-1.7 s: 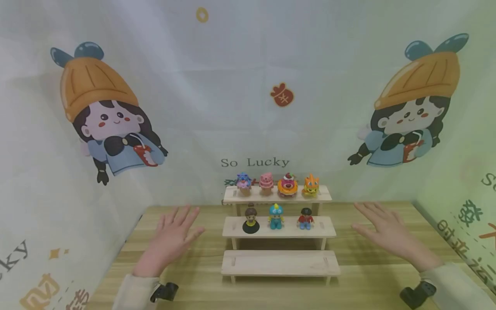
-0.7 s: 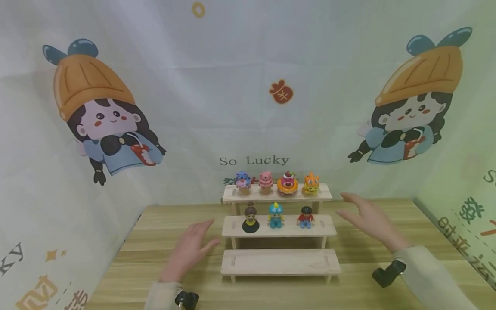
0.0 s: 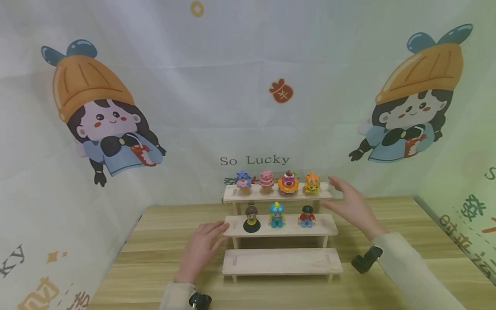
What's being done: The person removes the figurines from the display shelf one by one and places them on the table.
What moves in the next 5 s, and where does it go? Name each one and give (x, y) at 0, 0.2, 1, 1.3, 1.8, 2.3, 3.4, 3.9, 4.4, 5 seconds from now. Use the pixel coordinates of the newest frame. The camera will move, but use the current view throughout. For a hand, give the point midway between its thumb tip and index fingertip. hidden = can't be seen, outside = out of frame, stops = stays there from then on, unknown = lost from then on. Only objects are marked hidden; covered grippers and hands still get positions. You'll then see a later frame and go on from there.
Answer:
orange spiky-eared animal figurine: (312, 183) (312, 183) (312, 182) (312, 183) (320, 185) (325, 195) (326, 265) (322, 297) (325, 302) (329, 299)
right hand: (313, 186) (308, 182) (303, 181) (303, 181) (310, 184) (316, 194) (316, 258) (311, 287) (314, 292) (317, 290)

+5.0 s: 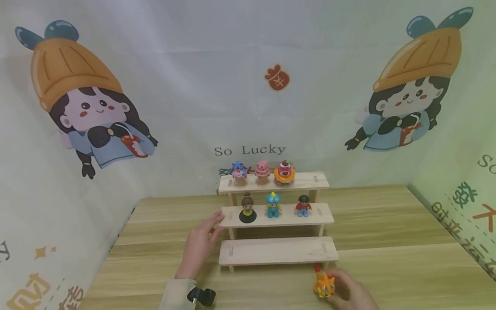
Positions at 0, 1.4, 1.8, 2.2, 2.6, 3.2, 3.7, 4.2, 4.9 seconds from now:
right hand: (313, 278) (327, 262) (320, 227) (309, 207) (301, 185) (288, 163) (279, 163) stops

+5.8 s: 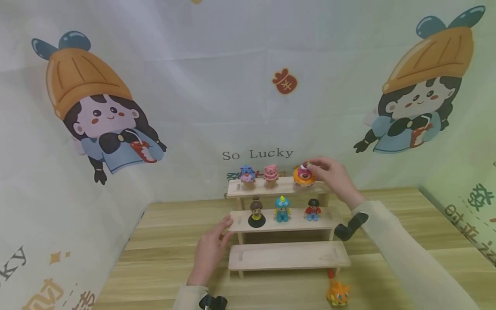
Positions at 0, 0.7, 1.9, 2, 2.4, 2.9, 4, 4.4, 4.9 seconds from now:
magenta bear in orange tart figurine: (304, 176) (307, 185) (313, 250) (313, 258) (309, 279) (309, 293) stops
right hand: (297, 164) (298, 174) (302, 236) (301, 243) (298, 262) (296, 275) (300, 278) (300, 275) (302, 258)

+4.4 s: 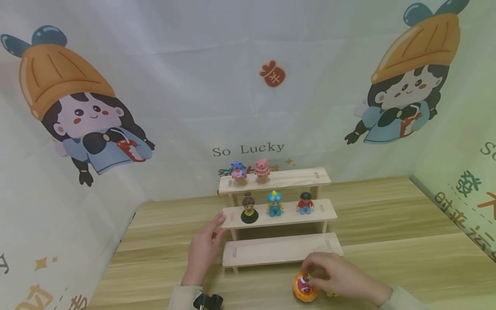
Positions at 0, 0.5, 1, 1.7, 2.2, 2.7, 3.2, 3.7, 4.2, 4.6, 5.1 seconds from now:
pink pig ice cream figurine: (262, 170) (262, 170) (262, 170) (262, 170) (262, 170) (263, 170) (264, 170) (267, 167) (267, 171) (268, 178) (271, 203)
right hand: (294, 268) (296, 251) (290, 221) (278, 181) (266, 165) (256, 167) (254, 170) (256, 168) (256, 171) (257, 178) (262, 201)

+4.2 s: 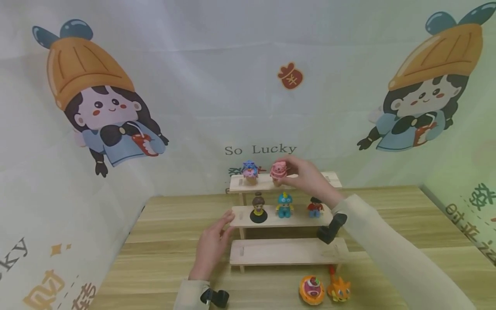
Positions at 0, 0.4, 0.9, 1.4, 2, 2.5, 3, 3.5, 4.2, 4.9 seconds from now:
pink pig ice cream figurine: (279, 172) (280, 179) (282, 203) (285, 247) (283, 275) (281, 284) (282, 287) stops
right hand: (268, 172) (269, 178) (272, 201) (273, 241) (271, 267) (270, 278) (272, 280) (272, 279) (275, 271) (271, 245)

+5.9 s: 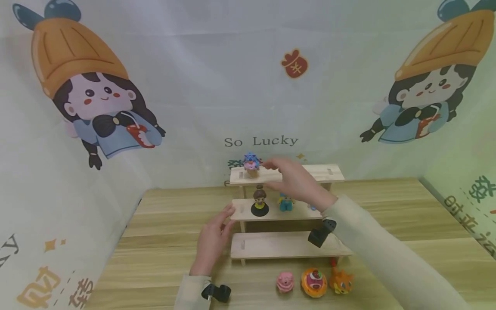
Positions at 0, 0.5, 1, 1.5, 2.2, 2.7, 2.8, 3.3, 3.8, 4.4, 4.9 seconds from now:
blue ice cream figurine: (251, 164) (251, 164) (252, 163) (251, 163) (252, 164) (252, 172) (253, 176) (251, 200) (249, 226) (252, 253) (253, 275)
right hand: (256, 174) (244, 160) (241, 160) (240, 162) (241, 162) (242, 171) (243, 175) (240, 196) (238, 221) (242, 245) (241, 265)

